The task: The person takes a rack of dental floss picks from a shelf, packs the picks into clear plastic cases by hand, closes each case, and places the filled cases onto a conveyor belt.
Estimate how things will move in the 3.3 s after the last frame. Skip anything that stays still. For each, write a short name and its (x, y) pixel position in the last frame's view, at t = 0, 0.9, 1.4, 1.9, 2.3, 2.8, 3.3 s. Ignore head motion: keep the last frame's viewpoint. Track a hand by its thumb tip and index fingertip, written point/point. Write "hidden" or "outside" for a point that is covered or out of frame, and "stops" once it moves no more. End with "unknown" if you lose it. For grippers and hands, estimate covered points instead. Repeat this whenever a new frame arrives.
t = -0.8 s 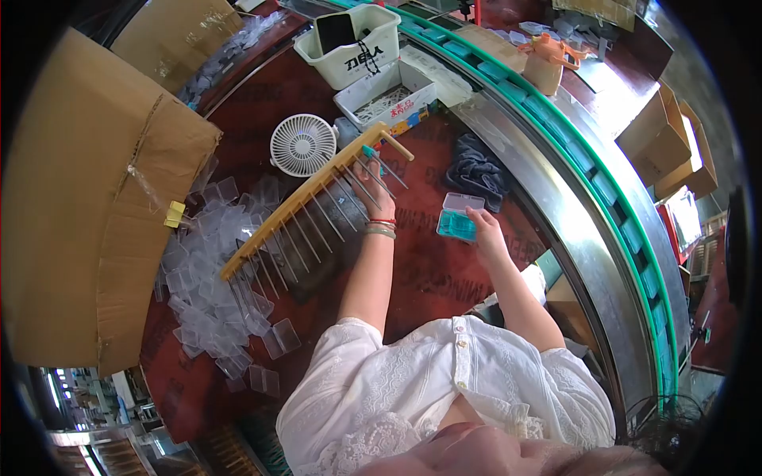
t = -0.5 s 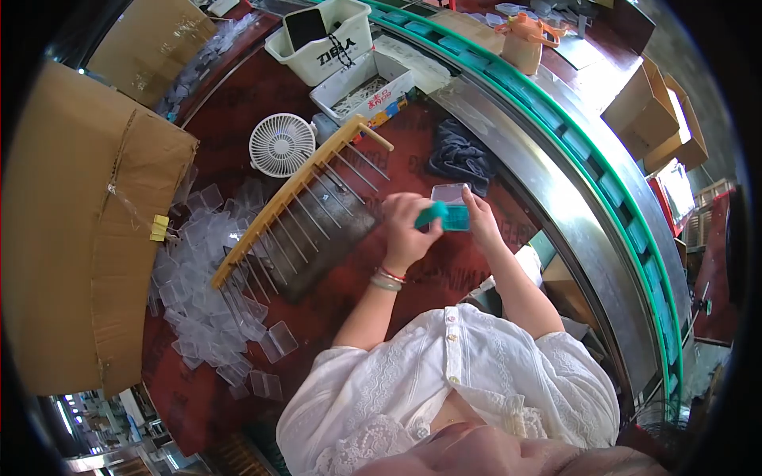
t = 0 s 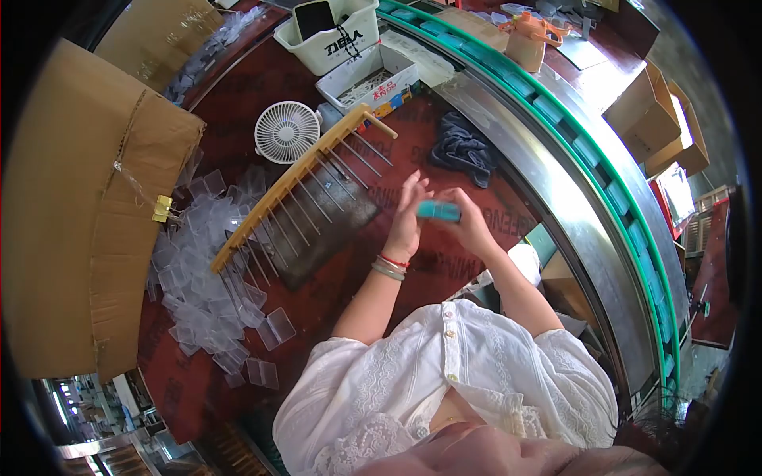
clear plastic floss case: (438, 211) (593, 147) (558, 106) hidden hidden hidden hidden
wooden rack with metal prongs: (298, 190) (298, 190) (298, 190) (298, 190) (299, 141) (331, 166) (412, 171)
left hand: (415, 188)/(418, 179) (427, 223)/(428, 215) (350, 214)/(347, 204) (303, 207)/(292, 195) (326, 176)/(325, 162) (318, 198)/(313, 181) (394, 180)/(390, 158)
right hand: (434, 218)/(441, 199) (594, 155)/(605, 145) (563, 116)/(567, 109) (484, 165)/(486, 161) (473, 243)/(473, 236) unknown

